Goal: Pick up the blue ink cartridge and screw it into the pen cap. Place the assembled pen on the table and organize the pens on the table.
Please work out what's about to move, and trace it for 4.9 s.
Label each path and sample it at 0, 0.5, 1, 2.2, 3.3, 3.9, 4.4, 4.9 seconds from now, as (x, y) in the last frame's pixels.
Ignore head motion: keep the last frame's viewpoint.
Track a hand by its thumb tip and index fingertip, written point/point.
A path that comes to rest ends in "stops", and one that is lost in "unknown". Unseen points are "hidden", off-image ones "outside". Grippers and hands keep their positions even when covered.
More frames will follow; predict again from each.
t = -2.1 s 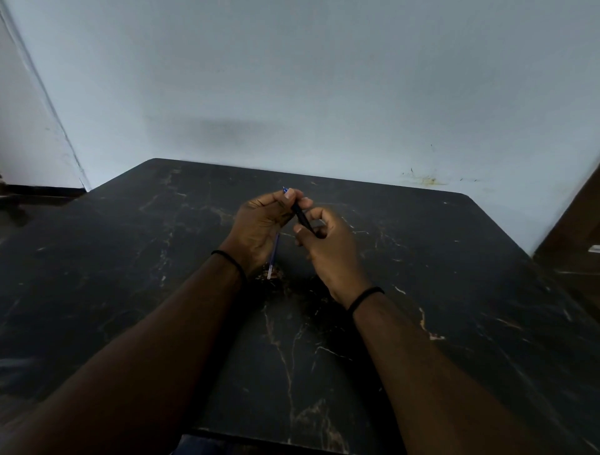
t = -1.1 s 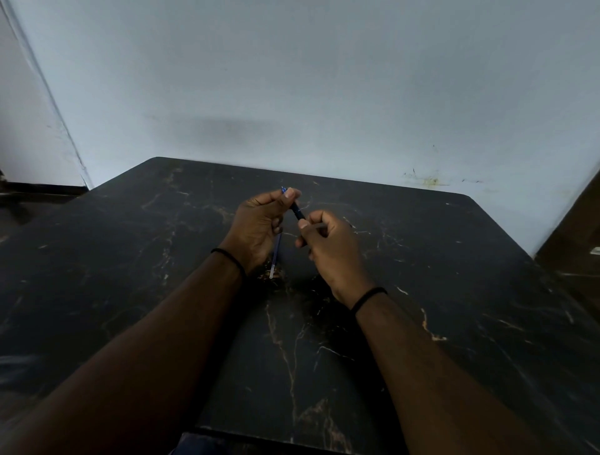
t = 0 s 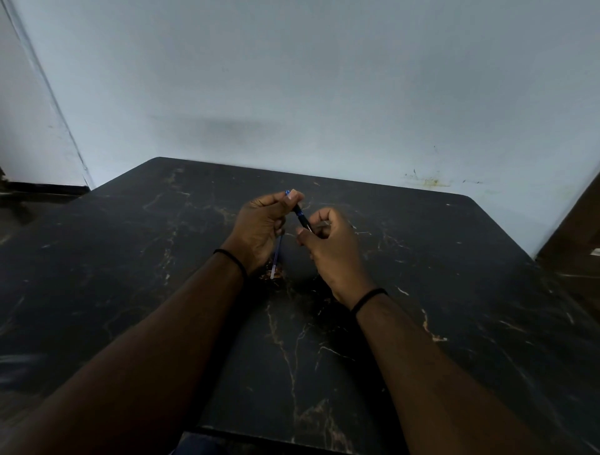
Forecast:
black pen barrel: (310, 229) (310, 227) (308, 226) hidden (339, 222) (316, 212) (311, 206) (310, 207)
pen grip section with blue tip: (295, 206) (296, 206) (294, 206) (305, 234) (336, 258) (336, 258) (336, 258) hidden
blue ink cartridge: hidden hidden hidden (349, 194) (361, 182) (389, 184) (351, 208) (333, 225)
left hand: (293, 196)/(301, 198) (293, 195)/(304, 198) (290, 194)/(299, 196) (315, 229)/(305, 221) (337, 236)/(338, 239) (319, 224)/(315, 228) (315, 218)/(307, 224) (315, 216)/(306, 223)
right hand: (298, 225)/(306, 222) (298, 225)/(306, 222) (302, 225)/(302, 222) (349, 205)/(347, 212) (351, 194)/(353, 198) (387, 187)/(400, 179) (349, 212)/(347, 207) (341, 225)/(338, 234)

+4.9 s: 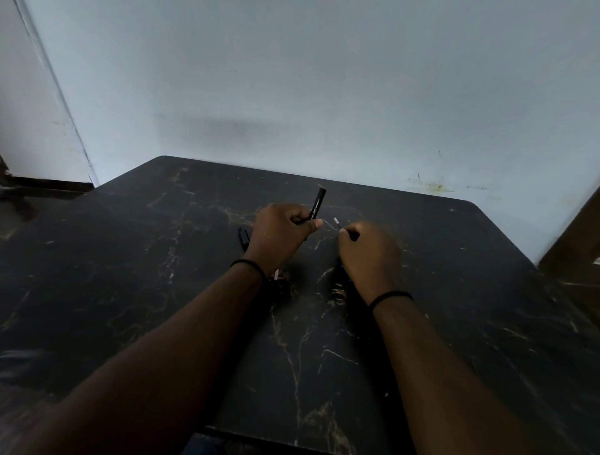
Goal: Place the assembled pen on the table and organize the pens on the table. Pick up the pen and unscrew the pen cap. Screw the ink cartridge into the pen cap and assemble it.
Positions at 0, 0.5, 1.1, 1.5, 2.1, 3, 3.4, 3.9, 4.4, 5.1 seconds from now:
black pen barrel: (315, 209) (315, 208) (313, 206) (311, 205) (315, 207) (275, 185) (279, 190) (298, 205) (304, 209) (303, 211)
pen grip section with blue tip: hidden hidden hidden (364, 225) (344, 217) hidden hidden (349, 206) (353, 206) (364, 216)
blue ink cartridge: (343, 229) (326, 246) stops
blue ink cartridge: (277, 275) (277, 275) (277, 275) (277, 275) (277, 275) (278, 254) (288, 249) (349, 186) (357, 187) (323, 191)
left hand: (319, 219)/(311, 226) (319, 219)/(309, 228) (317, 216)/(307, 225) (316, 216)/(308, 224) (319, 218)/(309, 224) (282, 194)/(278, 201) (283, 199)/(279, 207) (301, 214)/(296, 208) (305, 216)/(302, 208) (303, 219)/(299, 217)
right hand: (345, 229)/(341, 237) (348, 230)/(346, 243) (336, 245)/(348, 250) (361, 216)/(365, 228) (346, 206)/(351, 206) (281, 238)/(295, 239) (292, 247)/(302, 252) (343, 194)/(348, 197) (346, 194)/(349, 197) (357, 203)/(355, 208)

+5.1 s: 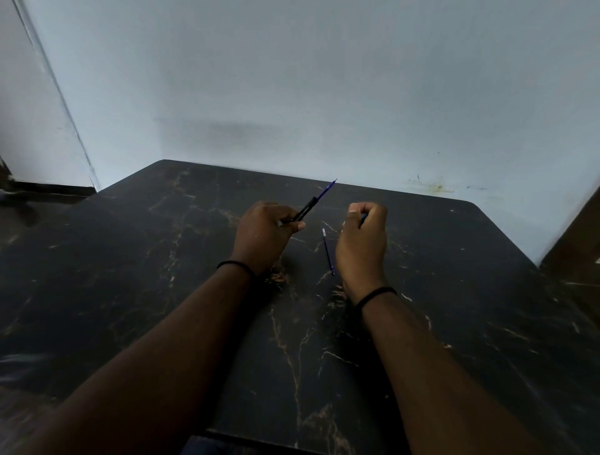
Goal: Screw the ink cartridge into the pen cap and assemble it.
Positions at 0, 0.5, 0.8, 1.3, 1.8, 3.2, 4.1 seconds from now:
black pen barrel: (303, 213) (304, 219) (305, 220) (307, 222) (307, 221) (312, 225) (321, 225)
pen grip section with blue tip: (363, 218) (366, 201) (369, 202) (363, 206) (366, 207) (348, 218) (348, 208)
blue ink cartridge: (322, 194) (328, 209) (330, 210) (333, 215) (333, 214) hidden hidden
left hand: (303, 222)/(299, 220) (301, 227)/(298, 222) (301, 226)/(299, 219) (302, 227)/(301, 219) (301, 226)/(300, 219) (306, 227)/(305, 220) (319, 235)/(312, 235)
right hand: (356, 205)/(355, 210) (361, 199)/(372, 192) (363, 200)/(375, 191) (360, 200)/(373, 191) (364, 201)/(376, 192) (342, 210)/(350, 212) (347, 205)/(348, 203)

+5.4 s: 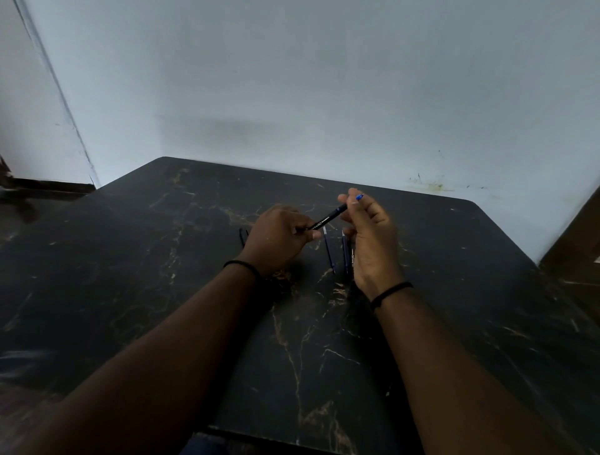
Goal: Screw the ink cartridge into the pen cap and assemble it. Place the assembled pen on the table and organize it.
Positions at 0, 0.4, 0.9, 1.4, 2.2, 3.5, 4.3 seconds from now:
black pen barrel: (322, 222) (324, 223) (324, 225) (324, 224) (322, 223) (339, 241) (316, 239)
pen grip section with blue tip: (348, 205) (351, 208) (352, 209) (353, 207) (346, 201) (356, 191) (299, 223)
black pen cap: (244, 236) (244, 236) (244, 236) (244, 236) (244, 236) hidden (276, 207)
left hand: (319, 232)/(314, 235) (320, 234)/(316, 237) (321, 234)/(315, 235) (321, 234)/(316, 236) (318, 233)/(313, 241) (263, 197)/(250, 222) (269, 198)/(282, 210)
right hand: (349, 201)/(348, 194) (346, 203)/(351, 206) (346, 202)/(349, 207) (346, 202)/(349, 206) (348, 208)/(342, 196) (350, 197)/(342, 192) (309, 233)/(304, 234)

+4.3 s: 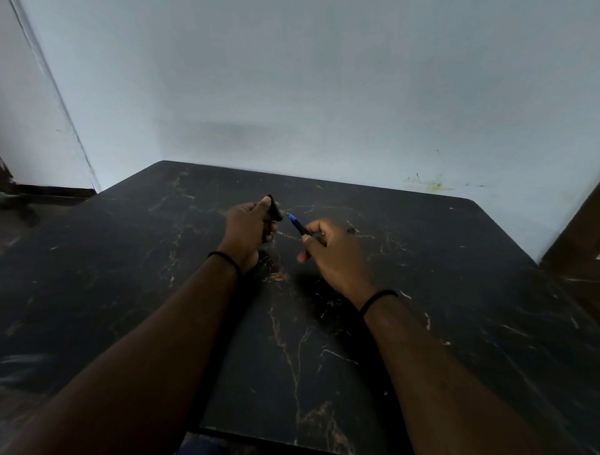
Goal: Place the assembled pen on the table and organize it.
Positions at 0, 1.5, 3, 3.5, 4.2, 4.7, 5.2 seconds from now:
black pen barrel: (314, 240) (311, 240) (319, 252) (316, 245) (312, 251) (318, 259) (358, 257)
black pen cap: (274, 209) (291, 217) (291, 220) (290, 220) (289, 219) (305, 208) (359, 238)
left hand: (267, 200)/(280, 212) (284, 204)/(287, 207) (281, 209)/(289, 210) (279, 208)/(285, 211) (277, 210)/(288, 209) (295, 203)/(304, 217) (331, 231)/(304, 249)
right hand: (307, 234)/(302, 235) (310, 226)/(303, 237) (313, 230)/(297, 237) (310, 231)/(302, 235) (309, 229)/(293, 239) (309, 222)/(305, 241) (362, 247)/(368, 260)

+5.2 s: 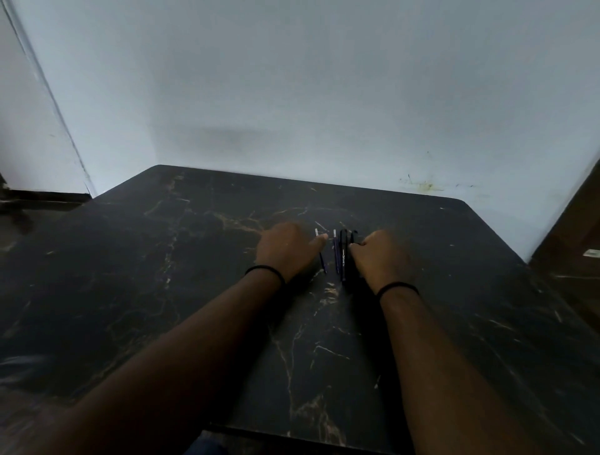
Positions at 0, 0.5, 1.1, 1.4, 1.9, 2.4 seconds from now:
blue ink cartridge: (321, 252) (337, 237) (296, 235) (297, 235) hidden hidden
blue ink cartridge: (337, 252) (341, 238) (299, 235) (300, 235) hidden hidden
left hand: (324, 232)/(298, 250) (340, 240)/(318, 250) (299, 240)/(287, 246) (300, 238)/(285, 245) (292, 238)/(280, 246) (293, 236)/(277, 249)

